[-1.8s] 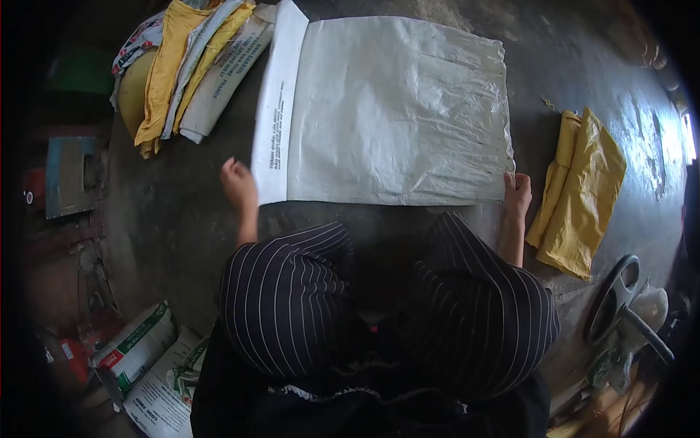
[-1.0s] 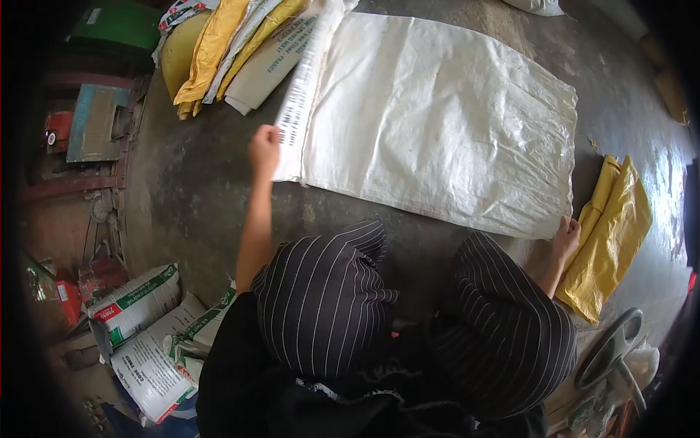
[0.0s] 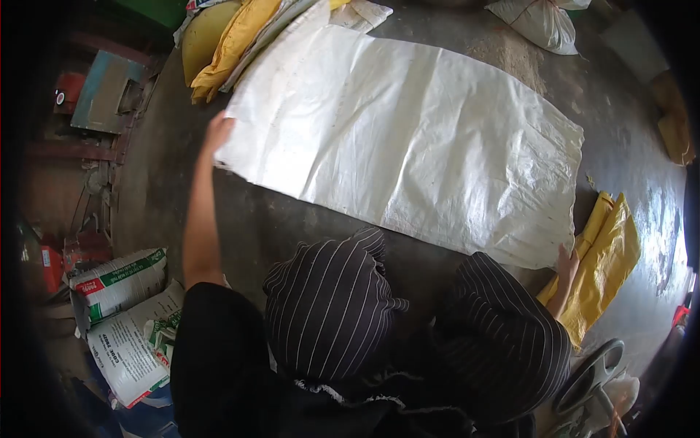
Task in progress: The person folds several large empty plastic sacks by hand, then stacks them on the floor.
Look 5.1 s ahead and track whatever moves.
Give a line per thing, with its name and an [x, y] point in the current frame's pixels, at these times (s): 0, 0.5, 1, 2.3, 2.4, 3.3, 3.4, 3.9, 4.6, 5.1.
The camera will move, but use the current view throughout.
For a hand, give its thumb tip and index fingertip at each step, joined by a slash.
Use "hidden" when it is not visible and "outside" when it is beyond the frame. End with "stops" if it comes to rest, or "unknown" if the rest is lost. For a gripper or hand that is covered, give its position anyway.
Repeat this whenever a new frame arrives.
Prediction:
white sack with red logo and black text: [399, 140] [399, 154] [442, 144] [443, 151] [445, 154] [446, 152] [445, 152] [443, 152] [460, 187] [452, 170]
left hand: [233, 120]/[235, 118] [293, 9]/outside [519, 206]/[511, 202] [371, 149]/[369, 125] [379, 146]/[378, 122] [352, 147]/[364, 128] [333, 144]/[349, 127] [336, 150]/[348, 147] [330, 158]/[330, 163] [313, 165]/[321, 167]
right hand: [562, 244]/[567, 245] [526, 220]/[530, 218] [514, 222]/[514, 232] [510, 218]/[533, 208] [513, 195]/[541, 176] [512, 176]/[516, 154] [525, 189]/[524, 166] [524, 210]/[513, 193] [539, 236]/[545, 223] [532, 227]/[536, 224]

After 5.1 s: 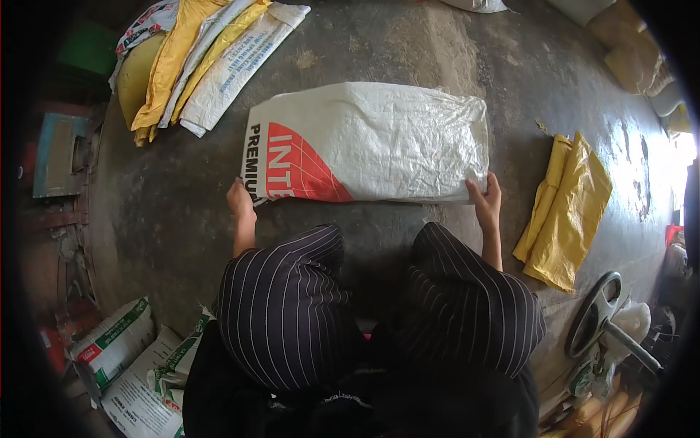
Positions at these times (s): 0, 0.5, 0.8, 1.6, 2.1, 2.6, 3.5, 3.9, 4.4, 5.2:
white sack with red logo and black text: [366, 145] [375, 152] [378, 157] [377, 155] [386, 164] [403, 161] [625, 222] [577, 217] stops
left hand: [238, 176]/[247, 177] [265, 166]/[262, 170] [270, 165]/[266, 171] [281, 157]/[264, 163] [284, 155]/[286, 162] [279, 166]/[279, 172] [341, 151]/[343, 149] [319, 170]/[321, 169] [246, 136]/[238, 128] [215, 118]/[216, 127]
right hand: [470, 180]/[475, 176] [481, 188]/[482, 197] [478, 188]/[482, 200] [466, 190]/[483, 192] [466, 175]/[488, 192] [463, 183]/[473, 193] [617, 276]/[618, 270] [551, 269]/[549, 266] [552, 250]/[560, 254] [534, 217]/[540, 218]

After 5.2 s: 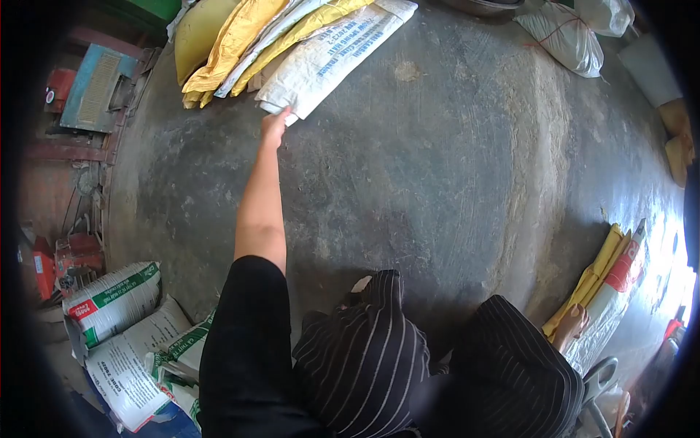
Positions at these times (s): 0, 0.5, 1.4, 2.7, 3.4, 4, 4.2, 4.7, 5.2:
white sack with blue print: [334, 55] [423, 137] [475, 183] [458, 189] [465, 195] [433, 179] [422, 165] [433, 166] [449, 177]
left hand: [286, 107]/[285, 116] [461, 235]/[466, 239] [426, 203]/[416, 193] [352, 205]/[350, 190] [301, 190]/[297, 169] [248, 154]/[246, 144] [161, 107]/[160, 90] [528, 179]/[527, 116] [511, 261]/[515, 218]
right hand: [575, 305]/[579, 306] [527, 242]/[508, 237] [468, 254]/[488, 227] [495, 255]/[513, 242] [583, 281]/[585, 277] [568, 241]/[568, 240] [595, 225]/[593, 222] [530, 237]/[530, 235] [529, 237]/[527, 234]

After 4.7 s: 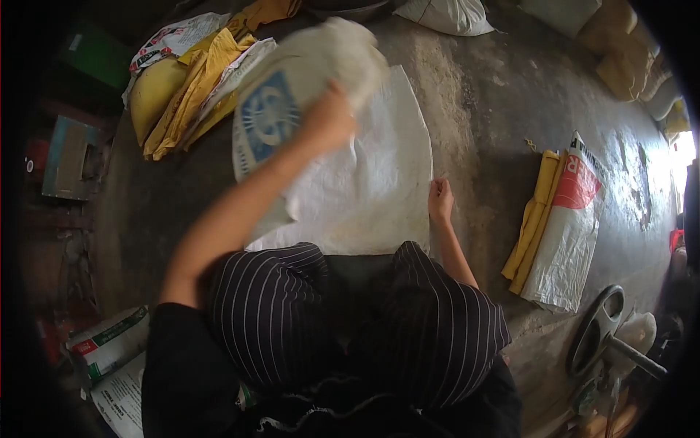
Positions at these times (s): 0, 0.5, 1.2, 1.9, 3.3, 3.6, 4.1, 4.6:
white sack with blue print: [328, 153] [351, 159] [337, 159] [340, 165] [362, 148] [368, 147] [368, 156] [370, 154]
left hand: [344, 117]/[326, 77] [411, 205]/[404, 167] [270, 211]/[269, 191] [254, 202]/[270, 189] [272, 143]/[269, 154] [264, 140]/[248, 136] [321, 151]/[311, 127] [292, 154]/[277, 158]
right hand: [433, 182]/[434, 182] [427, 181]/[432, 182] [425, 155]/[433, 138] [429, 189]/[410, 170] [457, 173]/[456, 181] [458, 161]/[478, 155] [417, 157]/[422, 135] [451, 152]/[479, 155]

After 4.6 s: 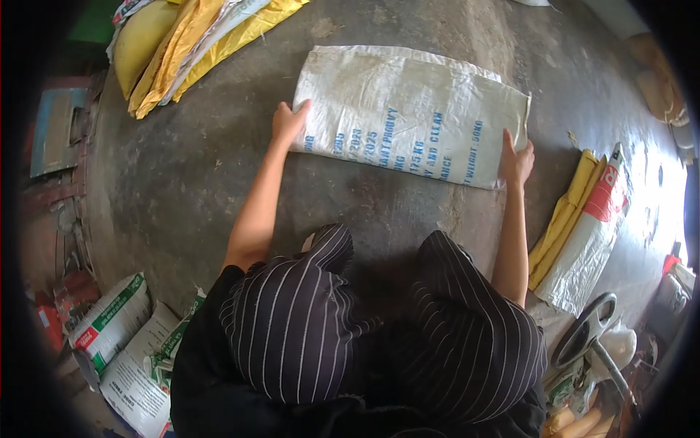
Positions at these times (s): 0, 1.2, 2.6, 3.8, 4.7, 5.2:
white sack with blue print: [410, 115] [445, 164] [598, 236] [601, 243] stops
yellow URAE sack: [175, 55] [175, 55] [175, 55] [187, 16] [87, 53] hidden
left hand: [309, 104]/[289, 107] [305, 145]/[306, 147] [351, 165]/[358, 163] [193, 53]/[188, 43] unknown
right hand: [505, 133]/[530, 142] [536, 191]/[529, 188] [572, 304]/[569, 292] [537, 244]/[542, 245] [521, 228]/[524, 226] unknown

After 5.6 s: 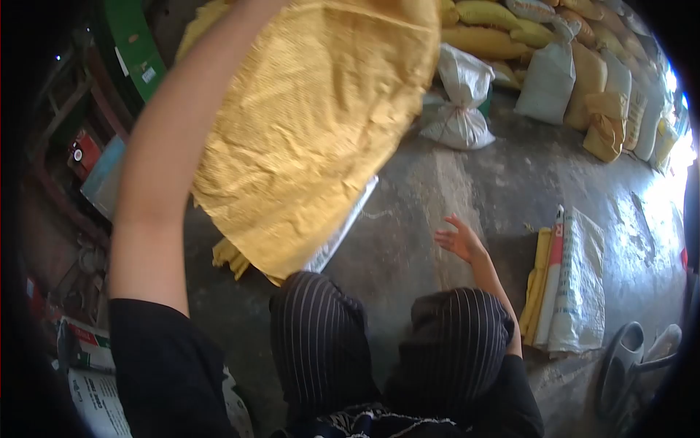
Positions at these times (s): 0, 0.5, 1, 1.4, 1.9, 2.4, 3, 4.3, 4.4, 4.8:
yellow URAE sack: [361, 112] [434, 97] [461, 128] [430, 163] [411, 240] [414, 244] [423, 238] [390, 221] [386, 219] [379, 234]

